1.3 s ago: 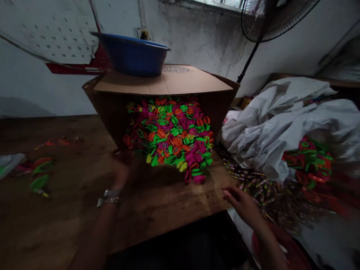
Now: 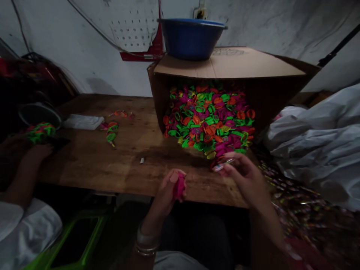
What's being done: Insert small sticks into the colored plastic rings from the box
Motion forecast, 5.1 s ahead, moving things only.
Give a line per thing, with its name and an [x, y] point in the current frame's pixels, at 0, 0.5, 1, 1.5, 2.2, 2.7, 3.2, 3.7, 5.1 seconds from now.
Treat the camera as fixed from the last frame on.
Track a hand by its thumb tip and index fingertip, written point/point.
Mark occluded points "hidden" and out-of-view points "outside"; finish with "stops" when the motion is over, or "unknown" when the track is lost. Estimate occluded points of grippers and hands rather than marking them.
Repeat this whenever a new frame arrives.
pink plastic ring: [179, 187] [184, 190] [188, 185] [138, 139] hidden hidden hidden hidden hidden
small wrapped stick: [223, 164] [197, 181] [204, 182] [133, 131] hidden hidden hidden hidden hidden
orange plastic ring: hidden hidden hidden hidden hidden hidden hidden [187, 166] [187, 180]
small wrapped stick: hidden hidden hidden hidden hidden hidden hidden [227, 160] [201, 178]
left hand: [180, 172]/[183, 176] [183, 176]/[190, 184] [198, 184]/[196, 185] [137, 144]/[146, 148] [166, 155]/[166, 155] [171, 133]/[168, 132] unknown
right hand: [226, 162]/[225, 156] [199, 180]/[200, 177] [204, 181]/[205, 178] [207, 179]/[208, 169] [218, 184]/[216, 179] [183, 212]/[178, 208] [258, 169]/[259, 169] [224, 162]/[225, 159] [204, 176]/[201, 175]

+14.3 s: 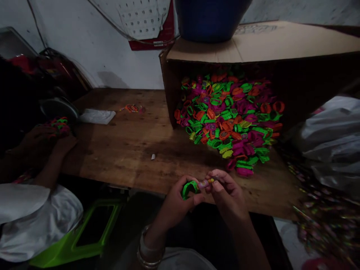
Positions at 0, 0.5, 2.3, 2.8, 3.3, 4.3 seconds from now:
green plastic ring: [190, 188] [196, 186] [135, 117] stops
small wrapped stick: [206, 182] [208, 184] [130, 126] stops
yellow plastic ring: hidden hidden hidden [183, 192] [196, 186] [204, 192]
small wrapped stick: hidden hidden hidden hidden [216, 183] [210, 192]
left hand: [205, 196]/[198, 188] [208, 193]/[203, 185] [196, 140]/[193, 140] [181, 179]/[183, 183] [208, 190]/[202, 183] [212, 196]/[210, 195]
right hand: [214, 180]/[211, 175] [216, 179]/[214, 175] [298, 212]/[289, 204] [279, 180]/[276, 178] [223, 183]/[219, 179] [226, 196]/[212, 195]

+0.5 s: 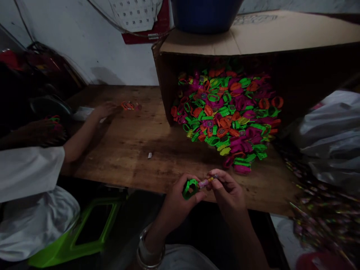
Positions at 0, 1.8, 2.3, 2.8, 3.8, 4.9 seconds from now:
green plastic ring: [190, 187] [129, 115] stops
small wrapped stick: [206, 181] [125, 124] [125, 124] [125, 124] [125, 124] hidden
yellow plastic ring: hidden hidden [178, 192] [190, 187] [199, 193] [135, 118]
small wrapped stick: hidden hidden hidden [213, 181] [206, 191] [129, 118]
left hand: [204, 193]/[199, 184] [193, 138]/[190, 138] [178, 178]/[180, 182] [204, 190]/[198, 182] [208, 196]/[206, 193] [185, 133]/[186, 133]
right hand: [212, 179]/[210, 174] [295, 209]/[286, 201] [277, 177]/[273, 175] [219, 182]/[216, 178] [223, 196]/[208, 195] [311, 219]/[300, 212]

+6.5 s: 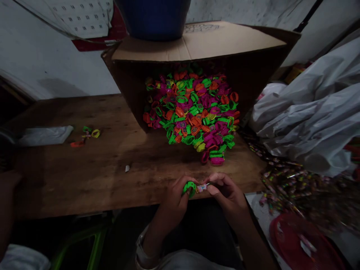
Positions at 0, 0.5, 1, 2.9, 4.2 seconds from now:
green plastic ring: [190, 187] [187, 189] [181, 189] [89, 121] [89, 121]
small wrapped stick: [203, 187] [202, 186] [196, 185] hidden hidden
green plastic ring: hidden hidden hidden [175, 184] [108, 146]
left hand: [191, 189]/[200, 186] [196, 197]/[197, 184] [190, 187]/[188, 187] [185, 182]/[179, 179] [102, 156]/[120, 151]
right hand: [208, 184]/[210, 182] [206, 186]/[209, 183] [198, 186]/[201, 177] [241, 140]/[241, 144] [221, 180]/[220, 164]

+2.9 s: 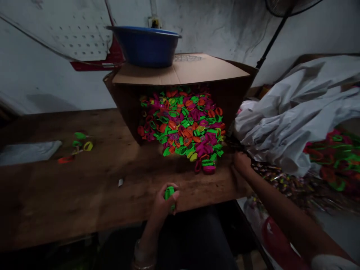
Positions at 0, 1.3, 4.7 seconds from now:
green plastic ring: [170, 194] [104, 159] hidden
left hand: [180, 191]/[174, 189] [96, 170]/[115, 165] [179, 111]/[178, 107]
right hand: [228, 149]/[228, 153] [213, 186]/[211, 172] [190, 116]/[188, 110]

